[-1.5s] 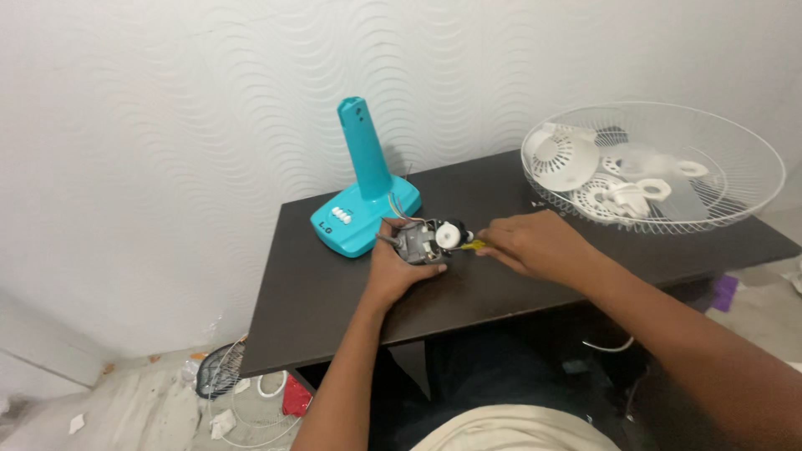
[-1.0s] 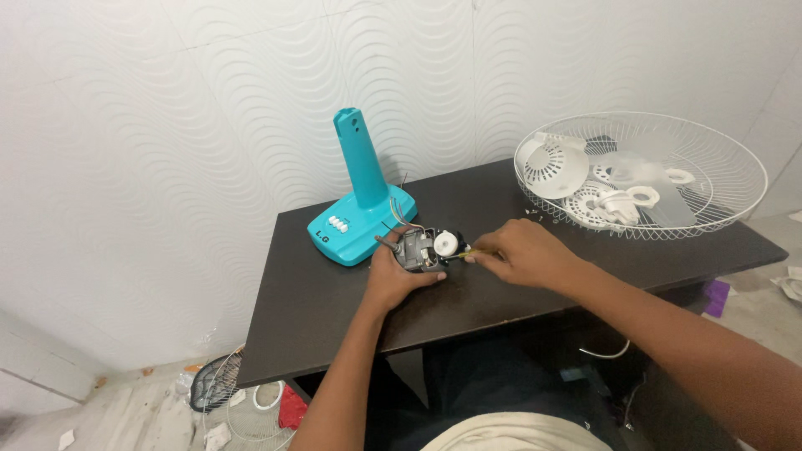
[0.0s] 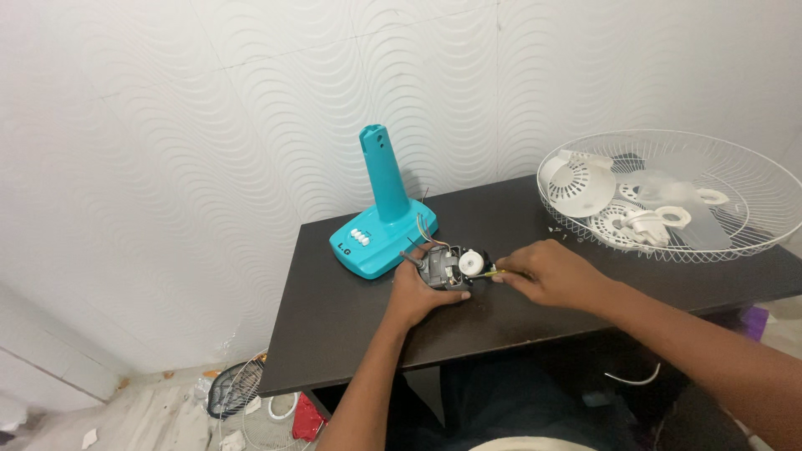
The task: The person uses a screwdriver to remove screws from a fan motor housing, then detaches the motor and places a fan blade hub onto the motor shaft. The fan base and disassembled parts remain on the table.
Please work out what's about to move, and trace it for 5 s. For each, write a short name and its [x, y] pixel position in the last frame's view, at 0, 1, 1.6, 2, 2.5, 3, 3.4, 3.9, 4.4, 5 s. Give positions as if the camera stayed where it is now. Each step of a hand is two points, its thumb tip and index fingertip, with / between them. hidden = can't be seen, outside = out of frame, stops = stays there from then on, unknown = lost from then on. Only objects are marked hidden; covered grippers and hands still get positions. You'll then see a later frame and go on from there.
left hand: [467, 297]/[443, 249] [465, 297]/[443, 251] [465, 302]/[440, 252] [466, 299]/[442, 251] [458, 291]/[439, 243] [457, 289]/[437, 242] stops
right hand: [498, 281]/[498, 268] [507, 289]/[500, 272] [499, 291]/[496, 279] [501, 289]/[503, 283] [523, 290]/[511, 271] [517, 288]/[504, 269] [514, 289]/[499, 268] [502, 287]/[502, 273] [506, 281]/[508, 277] [505, 280]/[507, 276]

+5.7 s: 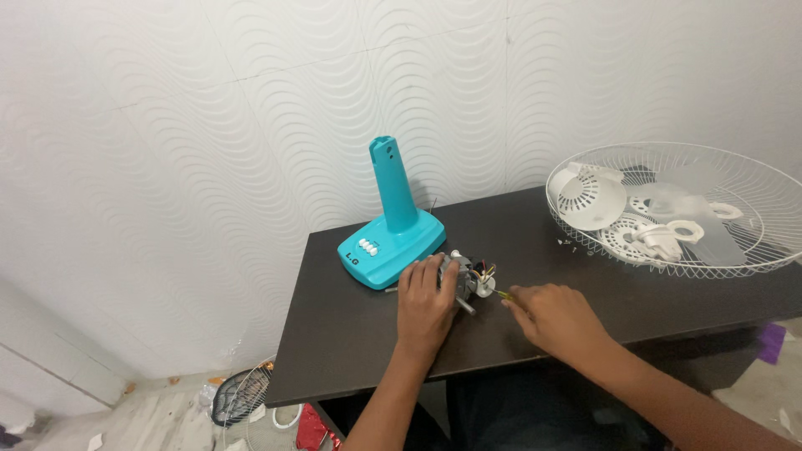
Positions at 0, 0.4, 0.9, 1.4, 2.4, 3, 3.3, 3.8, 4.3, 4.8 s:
yellow screwdriver: [506, 296] [527, 293] [554, 281] [570, 278] stops
grey metal fan motor: [464, 279] [457, 279] [465, 290] [474, 297] [477, 287] [483, 292] [484, 291] [479, 289] stops
left hand: [446, 285]/[452, 263] [455, 300]/[443, 258] [481, 314]/[454, 263] [495, 327]/[460, 259] [443, 275]/[443, 263] [468, 305]/[467, 276] [470, 302]/[467, 276] [477, 308]/[463, 281] [443, 277]/[444, 267] [400, 263]/[405, 265]
right hand: [508, 307]/[510, 298] [521, 295]/[525, 293] [549, 290]/[558, 269] [502, 320]/[499, 264] [505, 287]/[502, 250] [512, 277]/[502, 250] [510, 279]/[502, 247] [507, 265]/[494, 243] [457, 313]/[494, 267] [485, 305]/[478, 244]

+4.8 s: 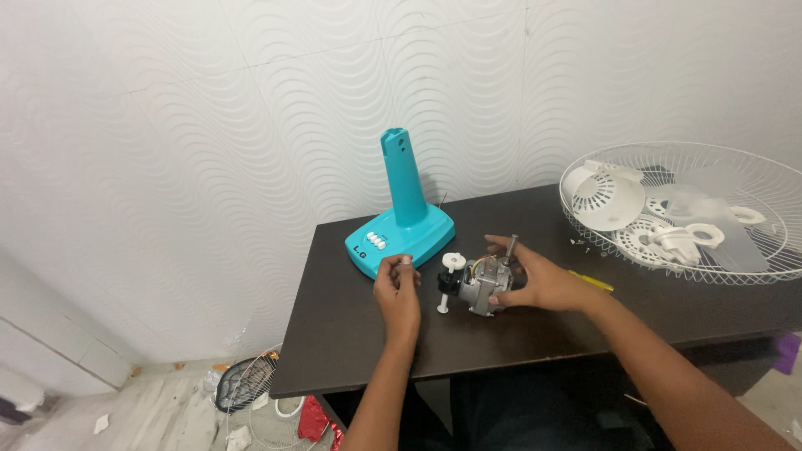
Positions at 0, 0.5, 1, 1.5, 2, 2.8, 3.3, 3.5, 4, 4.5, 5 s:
grey metal fan motor: [482, 284] [475, 279] [465, 279] [463, 277] [460, 276] [455, 273] [457, 273] [457, 274] [458, 273] [456, 273] [451, 275]
white cup-shaped motor housing: [604, 197] [604, 197] [604, 197] [601, 192] [574, 187] [645, 167] [630, 180] [612, 194] stops
round white perforated hub plate: [645, 239] [645, 239] [645, 239] [645, 239] [645, 239] [645, 239] [645, 239] [645, 239] [641, 228] [659, 204] [649, 213]
left hand: [408, 256]/[413, 257] [481, 307]/[455, 247] [476, 301]/[454, 263] [472, 298]/[447, 262] [468, 291]/[444, 257] [455, 278]/[432, 251] [462, 285]/[432, 252] [463, 285]/[432, 253] [462, 285]/[432, 253] [460, 284]/[429, 250] [453, 280]/[432, 261]
right hand: [494, 301]/[488, 239] [487, 316]/[486, 250] [532, 254]/[546, 215] [637, 194]/[644, 184] [627, 192]/[633, 182] [675, 196]/[692, 185] [669, 202]/[700, 179] [635, 217]/[652, 222] [643, 258]/[642, 244] [684, 199]/[687, 192] [673, 200]/[664, 189]

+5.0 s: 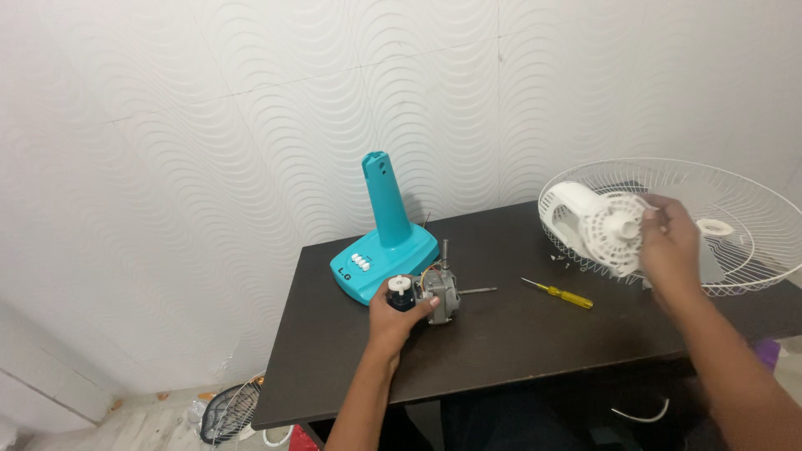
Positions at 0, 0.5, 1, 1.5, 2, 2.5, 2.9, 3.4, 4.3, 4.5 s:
grey metal fan motor: [436, 296] [405, 282] [403, 278] [424, 280] [427, 294] [420, 313] [425, 307] [427, 292] [410, 295] [408, 293]
round white perforated hub plate: [619, 232] [502, 310] [494, 311] [464, 319] [464, 319] [464, 319] [464, 319] [464, 319] [477, 303] [488, 280]
left hand: [438, 301]/[417, 281] [385, 283]/[388, 278] [381, 282]/[389, 274] [428, 300]/[405, 265] [438, 330]/[419, 274] [394, 294]/[413, 305] [384, 271]/[424, 310] [436, 330]/[413, 276] [402, 301]/[396, 282] [399, 299]/[392, 282]
right hand: [647, 215]/[638, 204] [510, 260]/[502, 260] [488, 306]/[491, 279] [435, 303]/[444, 260] [439, 309]/[448, 262] [437, 346]/[438, 265] [436, 345]/[432, 282] [436, 320]/[441, 280] [472, 327]/[475, 286] [483, 298]/[490, 266]

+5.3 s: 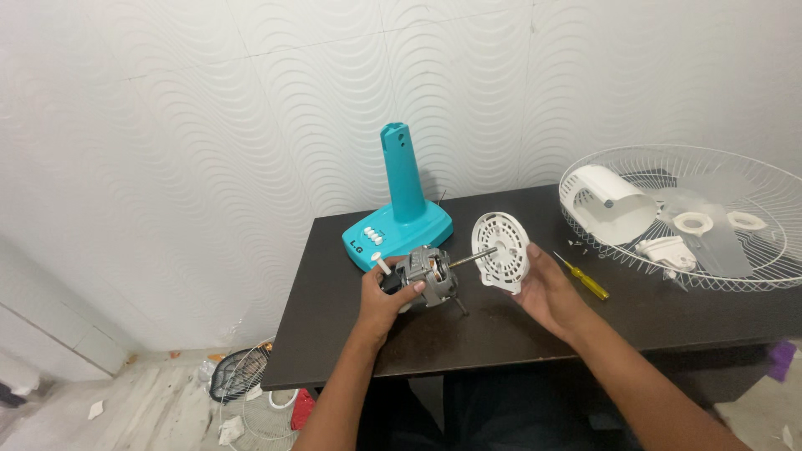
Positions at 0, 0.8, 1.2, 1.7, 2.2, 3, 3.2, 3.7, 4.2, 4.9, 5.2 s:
grey metal fan motor: [425, 276] [431, 276] [420, 275] [426, 277] [444, 267] [440, 273] [441, 272] [446, 274] [447, 274] [442, 268] [442, 267]
round white perforated hub plate: [501, 251] [467, 263] [459, 269] [460, 266] [445, 262] [434, 270] stops
left hand: [423, 284]/[414, 262] [437, 308]/[424, 264] [430, 296]/[391, 243] [438, 294]/[406, 237] [442, 301]/[414, 248] [451, 300]/[405, 235] [454, 304]/[422, 243] [453, 303]/[429, 248] [449, 305]/[430, 251] [451, 300]/[421, 246] [448, 301]/[419, 246]
right hand: [532, 245]/[497, 242] [465, 307]/[466, 233] [464, 314]/[453, 241] [457, 306]/[451, 240] [455, 311]/[424, 243] [450, 322]/[429, 236] [450, 318]/[429, 235] [455, 327]/[437, 240] [462, 331]/[440, 235] [600, 246]/[596, 246] [584, 250]/[584, 236]

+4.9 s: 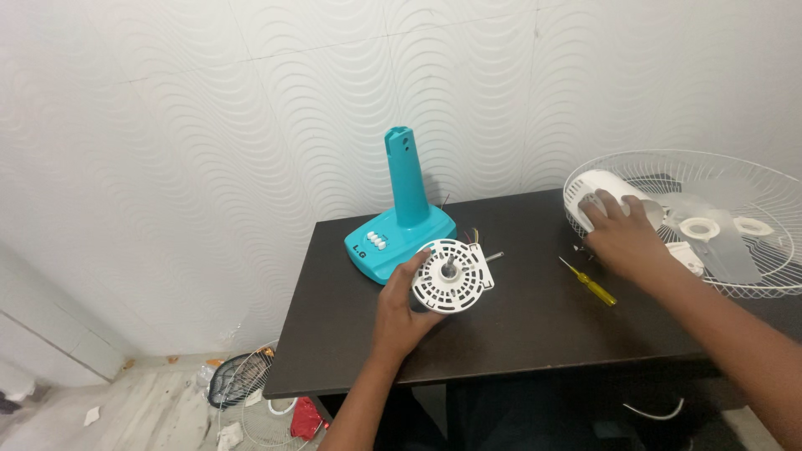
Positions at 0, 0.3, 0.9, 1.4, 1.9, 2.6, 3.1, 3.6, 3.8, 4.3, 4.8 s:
right hand: [607, 250]/[603, 250] [591, 254]/[591, 240] [523, 272]/[519, 281] [497, 275]/[486, 273] [491, 286]/[490, 281] [489, 290]/[487, 278] [481, 303]/[487, 291] [486, 294]/[489, 285] [477, 336]/[483, 325] [457, 335]/[457, 329] [457, 331]/[462, 324]

